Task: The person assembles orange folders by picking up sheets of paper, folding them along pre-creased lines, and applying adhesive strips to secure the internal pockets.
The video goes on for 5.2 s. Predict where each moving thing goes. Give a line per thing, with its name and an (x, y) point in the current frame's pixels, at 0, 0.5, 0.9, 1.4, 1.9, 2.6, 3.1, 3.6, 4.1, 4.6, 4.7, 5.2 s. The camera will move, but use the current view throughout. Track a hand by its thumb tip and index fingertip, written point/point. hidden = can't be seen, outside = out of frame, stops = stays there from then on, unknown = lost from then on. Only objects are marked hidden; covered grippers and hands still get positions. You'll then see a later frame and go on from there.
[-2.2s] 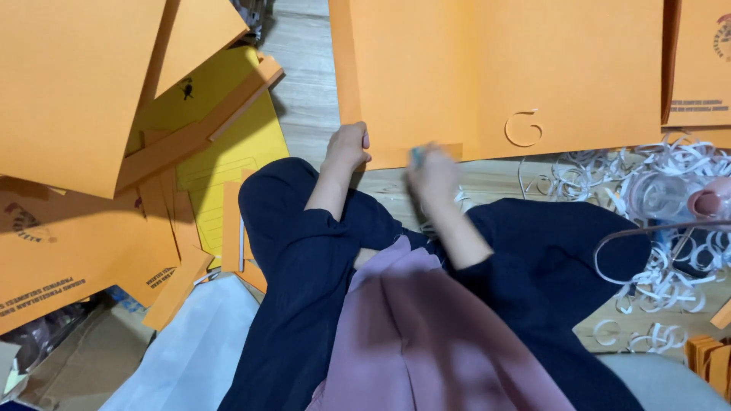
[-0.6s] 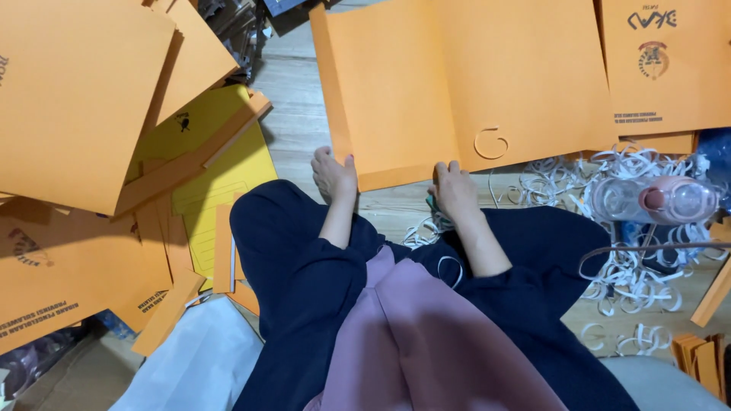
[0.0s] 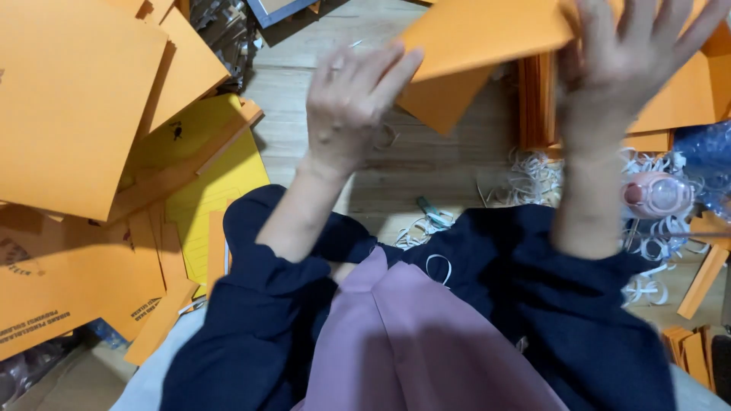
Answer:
orange folder: (491, 40) (509, 42) (385, 78) (378, 93) (382, 92) (389, 93) (383, 92) (405, 71) (336, 89) (343, 79) (346, 80) (348, 89)
orange adhesive paper strip: (228, 137) (228, 137) (228, 137) (228, 137) (210, 141) (179, 146) (207, 171) (188, 170) (275, 157) (378, 130) (391, 131) (410, 120)
left hand: (392, 61)/(415, 53) (319, 105)/(260, 96) (297, 146)/(254, 141) (239, 165)/(217, 133) (226, 177)/(198, 159) (199, 173)/(178, 156) (212, 188)/(194, 178) (178, 181)/(174, 178) (275, 163)/(252, 151) (368, 124)/(357, 129) (348, 112)/(347, 120) (394, 153)/(365, 130)
right hand: (556, 27)/outside outside (505, 84)/(509, 80) (483, 110)/(488, 107) (487, 109)/(492, 108) (514, 104)/(520, 99) (508, 99)/(515, 95) (551, 86)/(559, 79) (446, 98)/(449, 93) (418, 154)/(416, 151) (426, 143)/(424, 141) (423, 158)/(430, 152)

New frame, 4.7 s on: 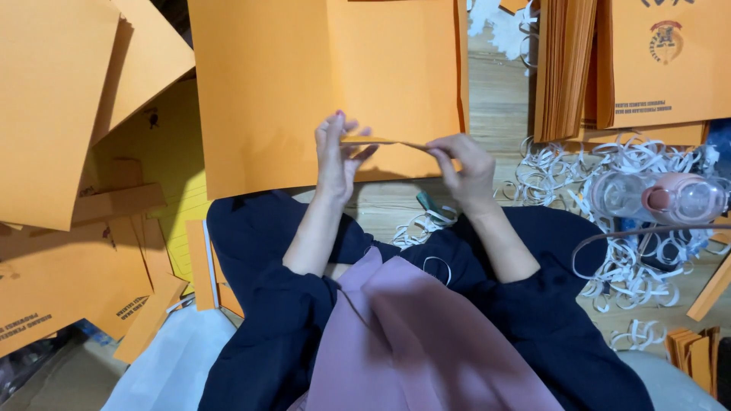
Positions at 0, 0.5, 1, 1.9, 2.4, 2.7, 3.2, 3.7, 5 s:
orange folder: (331, 89) (337, 104) stops
orange adhesive paper strip: (386, 142) (409, 125) (396, 172) (413, 136) (423, 138) (413, 158) (402, 167) stops
left hand: (339, 113)/(340, 119) (392, 156)/(361, 127) (386, 186)/(394, 162) (363, 140)/(352, 127) (376, 153)/(371, 149) (375, 168)/(370, 165) (366, 181)/(356, 173) (364, 181)/(355, 181) (364, 182)/(354, 182)
right hand: (427, 148)/(426, 145) (424, 162)/(432, 155) (428, 160)/(426, 142) (466, 137)/(464, 127) (475, 132)/(480, 124) (452, 154)/(463, 153) (444, 168)/(453, 167) (443, 174)/(450, 170) (443, 175)/(452, 173)

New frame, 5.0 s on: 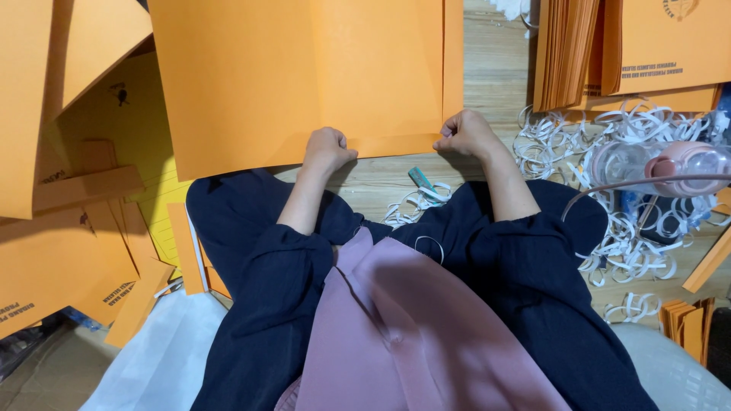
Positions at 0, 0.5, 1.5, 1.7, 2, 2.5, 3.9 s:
orange folder: (313, 78) (313, 78) (313, 78) (313, 78) (312, 71) (303, 66) (295, 57)
small teal tool: (421, 180) (421, 180) (421, 180) (421, 180) (419, 174) (403, 145) (358, 207)
orange adhesive paper strip: (394, 145) (394, 145) (393, 144) (392, 142) (391, 140) (386, 137) (375, 146)
left hand: (354, 156)/(344, 156) (355, 155)/(345, 156) (391, 165)/(395, 156) (390, 170)/(398, 154) (381, 166)/(387, 160) (383, 169)/(383, 148) (260, 133)/(246, 136)
right hand: (438, 147)/(447, 144) (441, 145)/(446, 144) (439, 146)/(444, 144) (439, 146)/(451, 130) (420, 183)/(429, 175) (397, 152)/(413, 148) (451, 116)/(455, 88)

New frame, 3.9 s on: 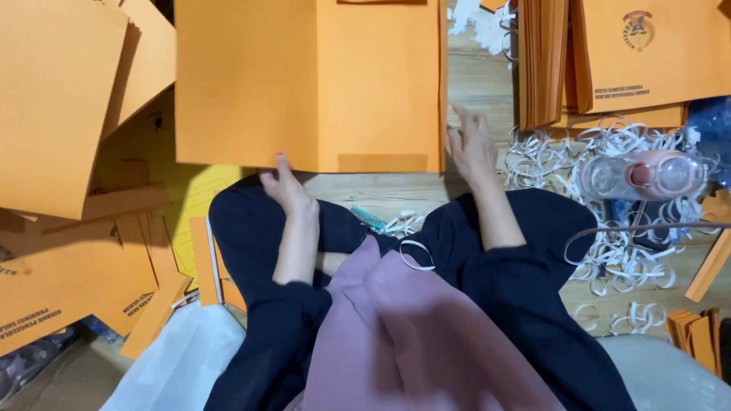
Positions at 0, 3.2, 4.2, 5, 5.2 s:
orange folder: (314, 82) outside outside (42, 99) (42, 99)
orange folder: (653, 48) hidden hidden outside outside
right hand: (450, 132)/(452, 108) outside outside (568, 55)/(593, 43) (591, 56)/(613, 46)

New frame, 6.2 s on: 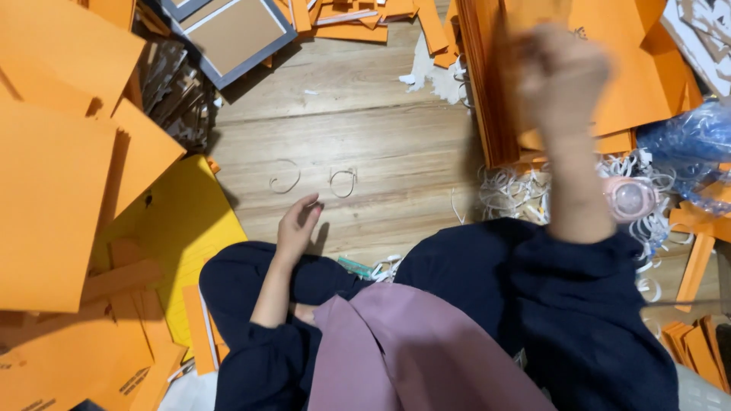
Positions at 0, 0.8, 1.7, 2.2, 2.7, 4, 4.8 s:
orange folder: (543, 46) (327, 146) (355, 110) (373, 127) (386, 129) (396, 115) (402, 120)
left hand: (316, 210)/(317, 197) (318, 189)/(322, 189) (353, 211)/(356, 222) (307, 213)/(266, 204) (290, 212)/(276, 187) (292, 144)/(275, 114) (322, 231)/(310, 179)
right hand: (525, 44)/(516, 48) (358, 201)/(349, 171) (464, 115)/(441, 81) (499, 121)/(502, 93) (328, 232)/(318, 210) (326, 253)/(314, 217) (327, 253)/(319, 214)

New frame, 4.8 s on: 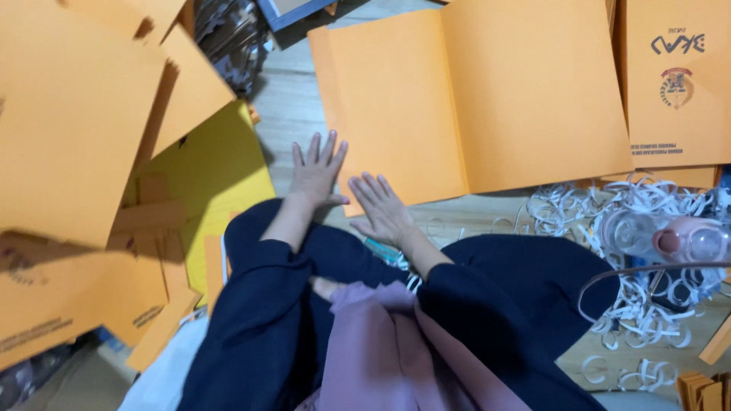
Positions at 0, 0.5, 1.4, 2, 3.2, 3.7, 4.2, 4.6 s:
orange folder: (463, 100) (460, 116) (453, 112) stops
orange adhesive paper strip: (215, 272) (215, 272) (321, 187) (374, 176) (369, 171) (359, 175) (255, 137) (255, 137)
white tape backing strip: hidden hidden (325, 194) (378, 182) (374, 179) (369, 178) (492, 130) (438, 229)
left hand: (348, 202)/(345, 145) (286, 168)/(277, 156) (316, 200)/(298, 183) (337, 187)/(335, 181) (336, 180)/(336, 175) (335, 179)/(335, 174) (212, 164)/(194, 158) (244, 288)/(229, 277)
right hand: (349, 226)/(349, 184) (360, 226)/(356, 189) (319, 217)/(322, 224) (348, 207)/(347, 202) (358, 190)/(355, 188) (350, 194)/(348, 192) (506, 145)/(503, 148) (456, 216)/(467, 223)

